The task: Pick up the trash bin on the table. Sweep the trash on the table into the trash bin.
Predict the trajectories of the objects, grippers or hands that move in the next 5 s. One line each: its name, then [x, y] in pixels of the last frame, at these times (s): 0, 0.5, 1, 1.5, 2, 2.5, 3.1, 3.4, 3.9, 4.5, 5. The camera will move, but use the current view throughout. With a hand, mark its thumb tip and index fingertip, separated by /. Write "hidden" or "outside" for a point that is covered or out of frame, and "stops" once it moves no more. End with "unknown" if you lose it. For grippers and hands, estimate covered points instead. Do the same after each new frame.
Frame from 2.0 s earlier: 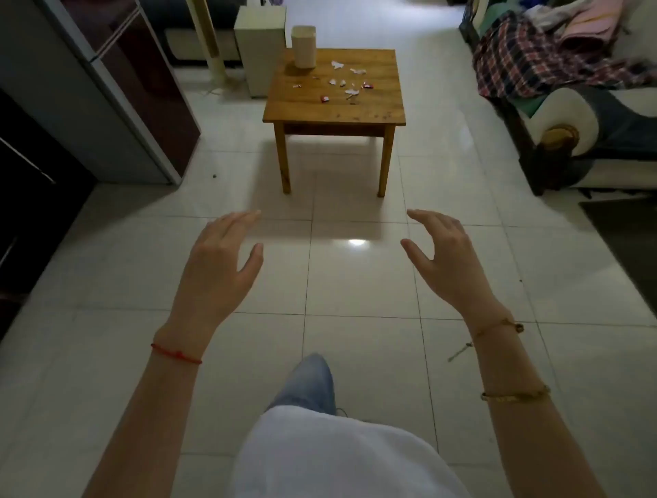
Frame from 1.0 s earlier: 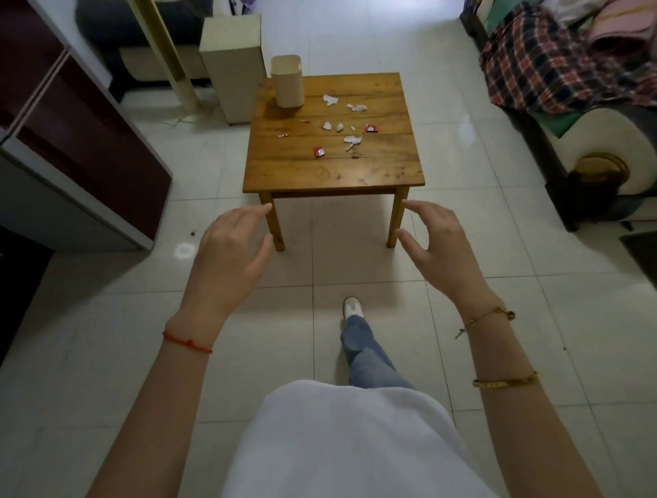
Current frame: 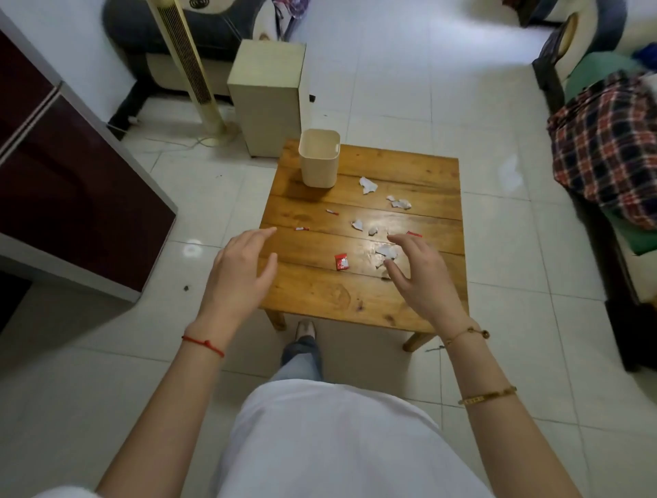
small cream trash bin: [319, 157] [319, 157] [319, 157] [319, 159] [312, 183] [327, 253] [349, 327] [357, 345] [352, 353] [342, 350] [340, 344]
flat white paper scrap: [387, 251] [387, 251] [387, 251] [387, 251] [387, 251] [387, 251] [387, 251] [387, 251] [381, 255] [341, 333] hidden
left hand: [273, 255]/[273, 228] [274, 144]/[274, 132] [306, 149]/[294, 147] [302, 155]/[300, 146] [291, 175]/[288, 167] [305, 242]/[303, 236] [326, 325]/[325, 317] [337, 345]/[334, 335] [335, 354]/[330, 345] [329, 350]/[325, 341] [323, 343]/[317, 334]
right hand: [387, 260]/[390, 238] [359, 161]/[361, 150] [358, 167]/[361, 160] [358, 181]/[360, 174] [358, 207]/[360, 198] [377, 256]/[378, 246] [391, 274]/[391, 259] [383, 268]/[386, 251] [371, 278]/[375, 261] [346, 347]/[341, 336] [340, 273]/[341, 256]

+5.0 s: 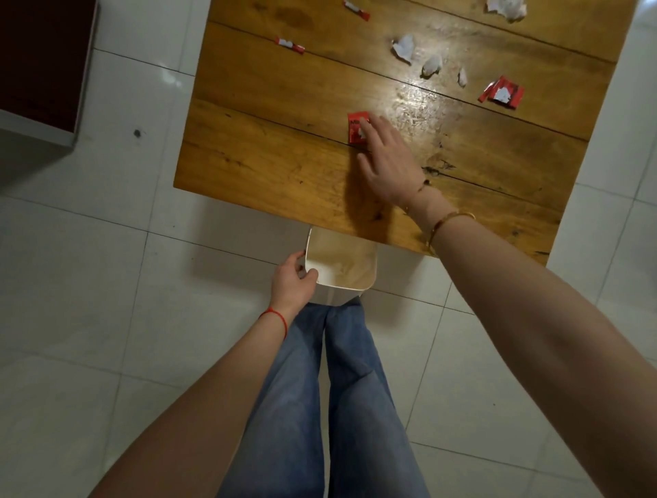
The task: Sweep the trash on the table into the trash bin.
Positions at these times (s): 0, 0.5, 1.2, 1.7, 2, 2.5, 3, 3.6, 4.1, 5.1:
small cream trash bin: [341, 263] [336, 267] [379, 302] [540, 372] outside outside outside outside outside [634, 122]
red candy wrapper: [358, 128] [338, 219] [371, 290] [497, 335] [655, 394] outside outside outside outside [602, 130]
torn red candy wrapper: [505, 93] [505, 93] [505, 93] [505, 93] [505, 93] [505, 93] [505, 93] [505, 93] [505, 93] [522, 101]
left hand: [313, 268]/[306, 249] [317, 270]/[307, 255] [341, 306]/[328, 267] [492, 351]/[467, 284] outside outside outside outside outside [635, 150]/[596, 158]
right hand: [358, 153]/[365, 117] [343, 245]/[338, 218] [427, 306]/[437, 273] [616, 436]/[633, 397] outside outside outside outside outside [577, 93]/[538, 97]

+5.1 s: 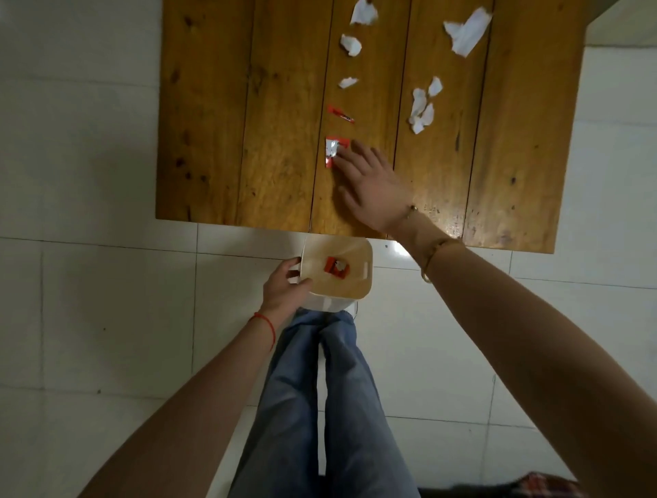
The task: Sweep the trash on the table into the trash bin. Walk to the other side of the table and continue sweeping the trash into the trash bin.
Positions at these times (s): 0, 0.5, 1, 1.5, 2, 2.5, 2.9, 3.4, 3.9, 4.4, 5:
small cream trash bin: [336, 272] [343, 267] [345, 266] [340, 267] [344, 262] [342, 264] [333, 270] [328, 262] [319, 270] [314, 298] [388, 409]
red candy wrapper: [337, 267] [345, 258] [345, 254] [341, 257] [345, 249] [342, 254] [336, 252] [329, 251] [325, 274] [319, 304] [396, 424]
torn red candy wrapper: [336, 153] [324, 267] [324, 257] [318, 260] [323, 252] [321, 255] [318, 257] [306, 253] [302, 266] [289, 300] [345, 377]
crumpled white paper scrap: [421, 111] [421, 111] [380, 130] hidden hidden hidden hidden hidden hidden hidden hidden
tiny white paper scrap: [435, 86] [435, 86] [435, 86] [435, 86] [403, 69] hidden hidden hidden hidden hidden hidden
small white paper sliver: [348, 82] [348, 82] [348, 82] [348, 82] [348, 82] [348, 82] [348, 82] [311, 102] hidden hidden hidden
left hand: [309, 280]/[303, 259] [319, 268]/[308, 250] [316, 269]/[310, 248] [318, 267]/[306, 249] [318, 264]/[310, 245] [317, 262]/[306, 245] [312, 263]/[304, 246] [305, 260]/[295, 245] [304, 271]/[291, 257] [290, 306]/[283, 288] [338, 404]/[349, 359]
right hand: [342, 188]/[336, 157] [398, 178]/[399, 140] [369, 171]/[379, 136] [352, 226]/[350, 196] [381, 107]/[400, 72] [317, 175]/[321, 143] [331, 266]/[320, 239] [311, 137]/[311, 103] [327, 280]/[318, 253] [351, 310]/[360, 276] [497, 471]/[522, 409]

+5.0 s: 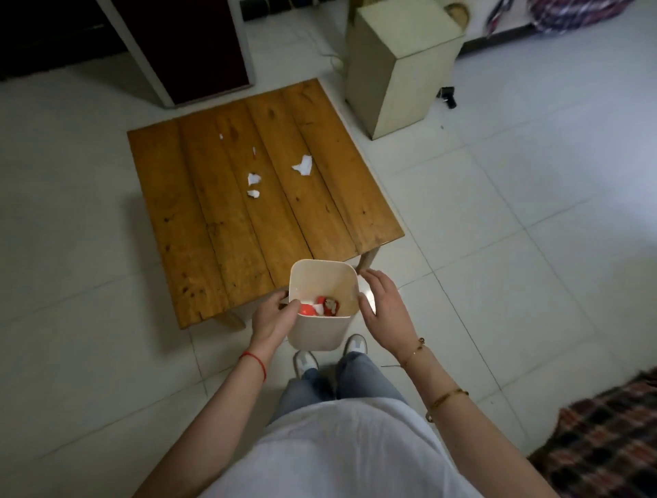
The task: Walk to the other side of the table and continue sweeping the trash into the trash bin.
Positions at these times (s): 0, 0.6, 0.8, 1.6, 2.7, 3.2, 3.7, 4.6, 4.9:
small cream trash bin: [322, 301] [425, 253] [477, 222] [514, 94] [421, 43] [406, 87] [379, 134] [367, 142] [367, 136]
red candy wrapper: [328, 305] [434, 260] [486, 228] [524, 97] [423, 41] [406, 84] [379, 132] hidden hidden
torn red candy wrapper: [307, 309] [411, 256] [465, 225] [508, 99] [426, 52] [413, 94] [385, 141] [371, 147] [372, 142]
large white paper scrap: [303, 165] [303, 165] [303, 165] [303, 165] [303, 165] [303, 165] [303, 165] [361, 145] [364, 139]
left hand: [300, 303]/[301, 295] [407, 241]/[393, 235] [458, 213]/[442, 208] [498, 92]/[490, 94] [425, 53]/[419, 57] [419, 87]/[407, 109] [388, 136]/[384, 152] [374, 141]/[371, 156] [375, 138]/[373, 152]
right hand: [359, 290]/[360, 270] [496, 271]/[501, 254] [570, 233]/[571, 219] [584, 87]/[577, 81] outside [362, 61]/[345, 66] [323, 135]/[309, 142] [364, 129]/[354, 141] [334, 121]/[324, 131]

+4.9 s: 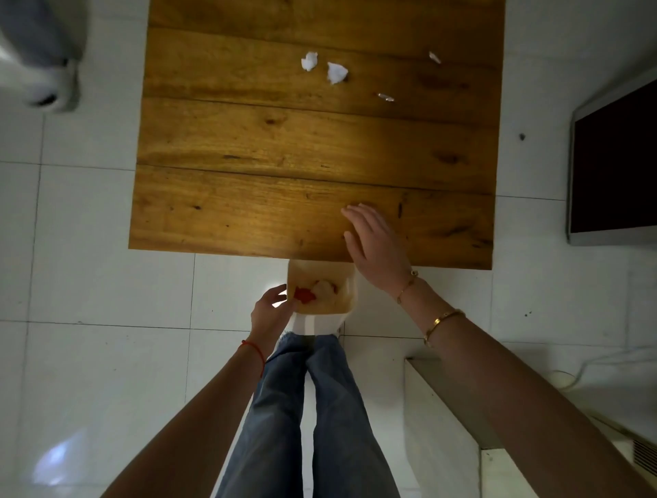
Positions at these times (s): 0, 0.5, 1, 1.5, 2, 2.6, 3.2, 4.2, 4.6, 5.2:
small cream trash bin: [320, 294] [317, 318] [371, 354] [570, 315] outside outside outside [611, 33] [540, 77] [520, 88]
torn red candy wrapper: [304, 295] [297, 325] [337, 356] [538, 313] outside outside outside [614, 54] [541, 97] [513, 101]
large white paper scrap: [323, 290] [322, 314] [366, 337] [528, 307] outside outside outside [591, 51] [528, 89] [509, 92]
left hand: [302, 299]/[292, 291] [291, 332]/[282, 313] [325, 361]/[325, 324] [535, 296]/[519, 278] outside outside outside [636, 52]/[596, 70] [558, 95]/[532, 109] [527, 100]/[506, 119]
right hand: [350, 230]/[347, 211] [390, 306]/[397, 279] [510, 404]/[524, 372] outside outside outside outside outside [463, 51]/[432, 51] [529, 62]/[508, 81]

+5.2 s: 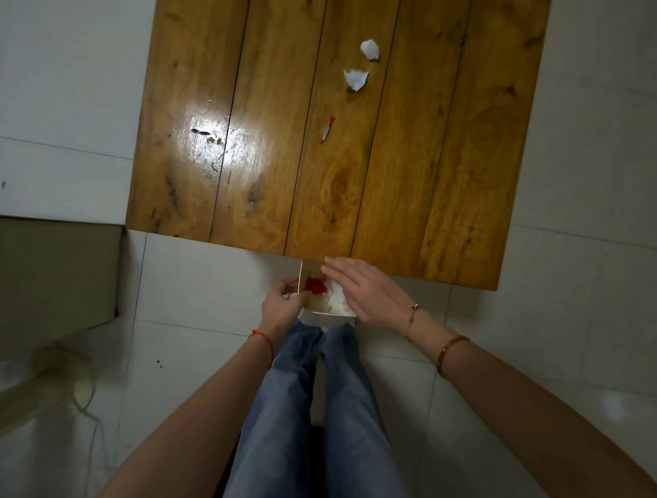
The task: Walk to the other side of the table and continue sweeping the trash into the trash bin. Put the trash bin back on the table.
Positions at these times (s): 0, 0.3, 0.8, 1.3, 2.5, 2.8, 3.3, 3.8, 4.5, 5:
small cream trash bin: [328, 294] [331, 291] [334, 291] [329, 291] [322, 300] [316, 296] [322, 315] [348, 308] [298, 73] [291, 30]
torn red candy wrapper: [315, 285] [313, 283] [314, 279] [309, 279] [302, 300] [295, 296] [303, 316] [320, 311] [273, 67] [271, 21]
small rounded white paper scrap: [370, 49] [370, 49] [368, 47] [318, 151] hidden hidden hidden hidden hidden hidden
triangular white paper scrap: [355, 79] [355, 79] [356, 80] [324, 168] hidden hidden hidden hidden hidden hidden
large white paper scrap: [336, 295] [334, 285] [334, 281] [329, 281] [325, 302] [319, 297] [327, 319] [353, 316] [311, 72] [304, 28]
red and white wrapper strip: [327, 129] [327, 129] [327, 129] [310, 175] [296, 201] [299, 209] hidden hidden hidden hidden
left hand: [309, 294]/[301, 281] [304, 293]/[298, 279] [307, 293]/[300, 278] [300, 296]/[296, 277] [296, 313]/[289, 296] [291, 309]/[283, 292] [296, 329]/[290, 310] [310, 334]/[303, 301] [245, 99]/[255, 66] [237, 49]/[253, 24]
right hand: [345, 293]/[326, 266] [364, 154]/[366, 120] [356, 78]/[365, 45] [325, 185]/[317, 151] [308, 241]/[297, 209] [305, 248]/[293, 218] [348, 316]/[347, 284] [389, 316]/[377, 311] [344, 97]/[346, 87] [328, 54]/[341, 46]

